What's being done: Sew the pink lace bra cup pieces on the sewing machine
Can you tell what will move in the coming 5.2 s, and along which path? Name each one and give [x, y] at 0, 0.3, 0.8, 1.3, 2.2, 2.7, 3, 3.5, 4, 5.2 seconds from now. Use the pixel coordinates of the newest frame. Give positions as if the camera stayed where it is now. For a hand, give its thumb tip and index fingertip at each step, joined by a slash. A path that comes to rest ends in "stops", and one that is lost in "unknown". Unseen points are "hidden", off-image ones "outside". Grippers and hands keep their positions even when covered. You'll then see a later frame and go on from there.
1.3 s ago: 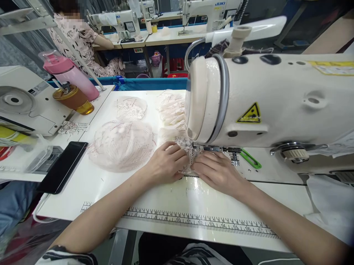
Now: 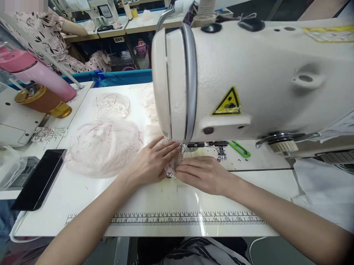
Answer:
pink lace bra cup piece: [169, 155] [169, 156] [171, 155] [168, 149] [166, 145] [166, 144] [167, 142] [165, 142] [165, 141] [163, 139]
left hand: [165, 164]/[180, 149] [162, 161]/[180, 148] [167, 162]/[180, 146] [177, 163]/[181, 146] [182, 166]/[188, 157] [176, 160]/[181, 157] [174, 157]/[180, 155] [174, 158]/[180, 152] [178, 163]/[184, 150] [178, 157]/[182, 146]
right hand: [180, 172]/[178, 174] [178, 172]/[178, 175] [184, 168]/[181, 173] [195, 159]/[189, 166] [195, 153]/[194, 156] [187, 161]/[181, 162] [190, 157]/[184, 160] [191, 151]/[187, 155] [193, 148]/[184, 150] [190, 154]/[184, 147]

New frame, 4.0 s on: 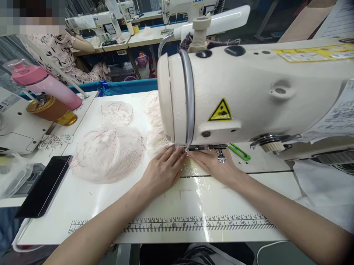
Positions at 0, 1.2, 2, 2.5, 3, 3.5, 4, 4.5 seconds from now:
pink lace bra cup piece: [167, 146] [165, 144] [165, 143] [163, 142] [166, 136] [169, 136] stops
pink lace bra cup piece: [107, 154] [107, 154] [107, 154] [107, 154] [107, 154] [104, 154] [117, 152] [36, 184]
left hand: [180, 167]/[185, 154] [180, 162]/[183, 150] [180, 162]/[182, 151] [180, 162]/[181, 150] [178, 150]/[176, 143] [136, 150]/[140, 147] [100, 150]/[100, 149] outside/[18, 185]
right hand: [194, 152]/[185, 154] [192, 158]/[185, 152] [190, 161]/[184, 153] [193, 159]/[187, 152] [201, 154]/[196, 152] [197, 151]/[198, 152] [199, 150]/[200, 146] unknown

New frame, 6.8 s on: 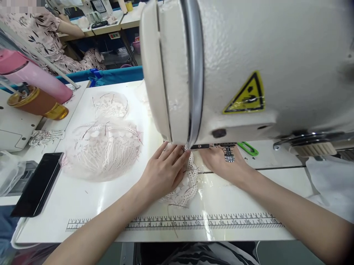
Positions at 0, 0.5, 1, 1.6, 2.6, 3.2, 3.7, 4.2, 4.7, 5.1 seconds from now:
pink lace bra cup piece: [180, 180] [181, 179] [182, 178] [177, 164] [176, 156] [176, 154] [176, 154] [173, 151] [173, 150] [171, 149]
left hand: [184, 166]/[190, 151] [185, 167]/[190, 152] [184, 165]/[190, 150] [179, 205]/[183, 197] [181, 168]/[183, 173] [177, 173]/[188, 166] [178, 171]/[192, 164] [175, 171]/[188, 166] [174, 165]/[181, 158] [171, 163]/[181, 154]

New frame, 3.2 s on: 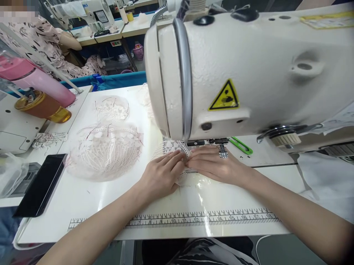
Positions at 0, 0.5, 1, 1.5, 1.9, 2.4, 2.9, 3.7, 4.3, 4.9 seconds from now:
pink lace bra cup piece: [175, 153] [176, 153] [172, 151] [172, 150] [170, 148] [172, 147] [171, 146] stops
left hand: [177, 171]/[186, 164] [177, 169]/[190, 162] [175, 169]/[186, 165] [173, 164]/[180, 157] [171, 162]/[180, 153] [179, 165]/[185, 150] [179, 162]/[187, 149] [176, 162]/[182, 152] [171, 160]/[180, 151] [172, 161]/[181, 149]
right hand: [195, 164]/[187, 165] [196, 158]/[191, 156] [195, 161]/[188, 163] [189, 160]/[180, 163] [191, 157]/[183, 159] [195, 152]/[189, 152] [196, 146]/[186, 150] [187, 159]/[180, 159] [187, 159]/[181, 163] [190, 157]/[184, 161]

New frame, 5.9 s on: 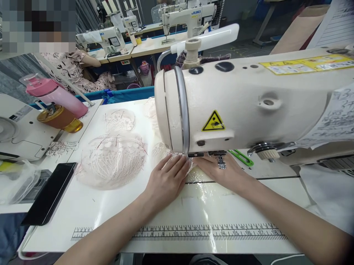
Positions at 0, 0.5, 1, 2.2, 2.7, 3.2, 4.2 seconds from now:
left hand: [186, 173]/[192, 163] [178, 174]/[186, 164] [179, 170]/[184, 163] [176, 168]/[182, 158] [181, 169]/[183, 158] [184, 169]/[185, 157] [184, 168]/[185, 157]
right hand: [202, 164]/[191, 156] [203, 161]/[189, 161] [193, 165]/[182, 164] unknown

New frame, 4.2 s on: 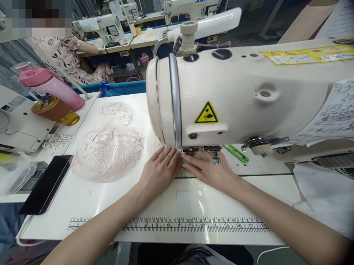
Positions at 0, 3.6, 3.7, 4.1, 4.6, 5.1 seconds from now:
pink lace bra cup piece: [108, 154] [178, 194] [183, 190] [173, 188] [172, 179] [169, 172]
left hand: [179, 162]/[181, 152] [184, 186]/[191, 169] [184, 188]/[192, 170] [175, 176]/[187, 167] [177, 169]/[185, 156] [176, 165]/[184, 152]

